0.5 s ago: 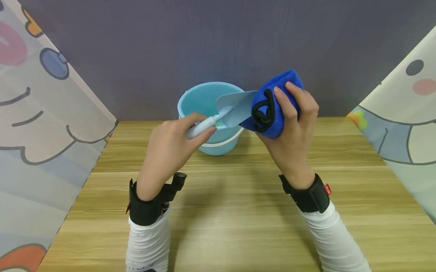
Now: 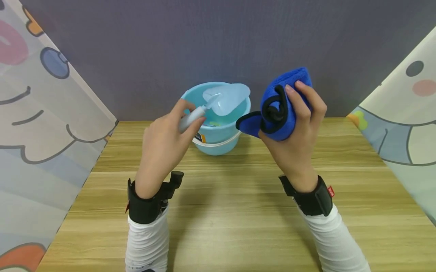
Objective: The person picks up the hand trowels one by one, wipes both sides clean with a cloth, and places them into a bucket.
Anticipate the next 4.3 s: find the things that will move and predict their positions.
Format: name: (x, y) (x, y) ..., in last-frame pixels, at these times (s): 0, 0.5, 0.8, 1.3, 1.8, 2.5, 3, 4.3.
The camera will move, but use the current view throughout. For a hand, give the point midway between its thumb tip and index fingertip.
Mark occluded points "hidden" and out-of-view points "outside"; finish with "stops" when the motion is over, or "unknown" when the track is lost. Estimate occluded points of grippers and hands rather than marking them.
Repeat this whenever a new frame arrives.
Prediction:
light blue plastic hand trowel: (213, 104) (216, 103) (217, 122) (232, 121) (220, 122) (229, 119) stops
blue cloth with black trim: (282, 106) (262, 115) (242, 125) (233, 128) (245, 124) (263, 111) (270, 108) (281, 104)
left hand: (197, 115) (203, 115) (212, 123) (207, 122) (215, 123) (214, 123) (214, 124) (215, 127)
right hand: (276, 103) (252, 119) (231, 132) (224, 135) (234, 129) (255, 113) (263, 108) (277, 99)

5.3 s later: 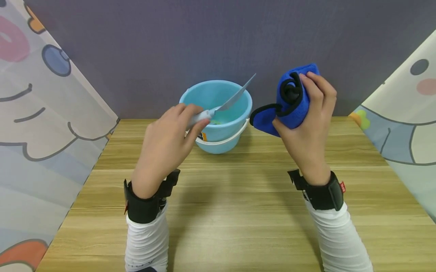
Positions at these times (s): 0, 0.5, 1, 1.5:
light blue plastic hand trowel: (221, 108) (222, 111) (213, 123) (213, 125)
blue cloth with black trim: (292, 100) (275, 106) (238, 121) (238, 121)
left hand: (204, 119) (204, 121) (213, 121) (213, 119)
right hand: (293, 94) (272, 104) (230, 128) (229, 126)

